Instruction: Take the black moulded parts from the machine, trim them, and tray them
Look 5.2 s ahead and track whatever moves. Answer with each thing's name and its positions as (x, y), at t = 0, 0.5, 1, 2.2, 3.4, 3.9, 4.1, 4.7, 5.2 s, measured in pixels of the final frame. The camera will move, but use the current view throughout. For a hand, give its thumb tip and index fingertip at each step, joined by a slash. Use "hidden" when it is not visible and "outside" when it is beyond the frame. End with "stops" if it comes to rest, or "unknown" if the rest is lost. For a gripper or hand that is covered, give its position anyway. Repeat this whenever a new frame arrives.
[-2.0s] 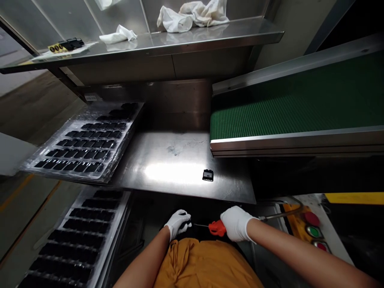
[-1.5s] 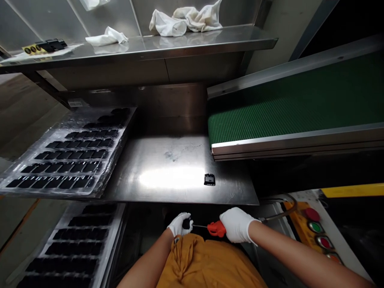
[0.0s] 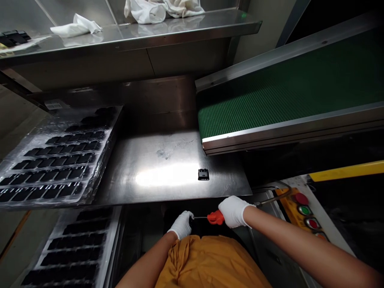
orange air blow gun: (215, 218) (217, 218) (216, 222) (216, 222) (213, 227) (213, 228) (213, 227) (216, 226) (217, 221)
black moulded part: (191, 219) (190, 220) (190, 221) (183, 221) stops
left hand: (190, 227)/(194, 222) (190, 225)/(193, 220) (194, 227)/(193, 223) (185, 213)/(183, 213) (185, 209)/(183, 212) (185, 209)/(184, 211) (184, 209)/(183, 212) (186, 222)/(183, 209) (187, 216)/(185, 209)
right hand: (232, 226)/(229, 220) (233, 228)/(229, 221) (233, 230)/(229, 224) (224, 230)/(228, 222) (222, 227)/(222, 221) (225, 232)/(222, 222) (225, 230)/(221, 220) (226, 231)/(223, 220) (224, 228)/(225, 220)

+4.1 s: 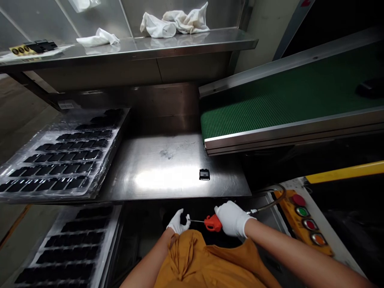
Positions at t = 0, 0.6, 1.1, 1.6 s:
left hand: (185, 207)/(184, 210) (186, 220)/(184, 207) (188, 214)/(185, 207) (193, 212)/(189, 214)

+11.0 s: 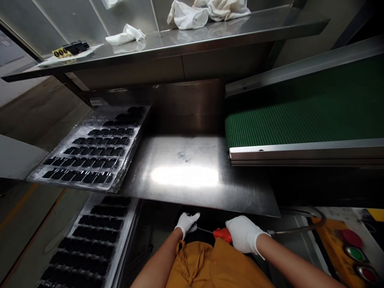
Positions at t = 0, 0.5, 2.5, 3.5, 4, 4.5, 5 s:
right hand: (236, 245)/(233, 236) (236, 243)/(233, 235) (225, 243)/(228, 238) (237, 239)/(232, 232) (238, 240)/(234, 233) (240, 241)/(236, 233) (242, 245)/(239, 237)

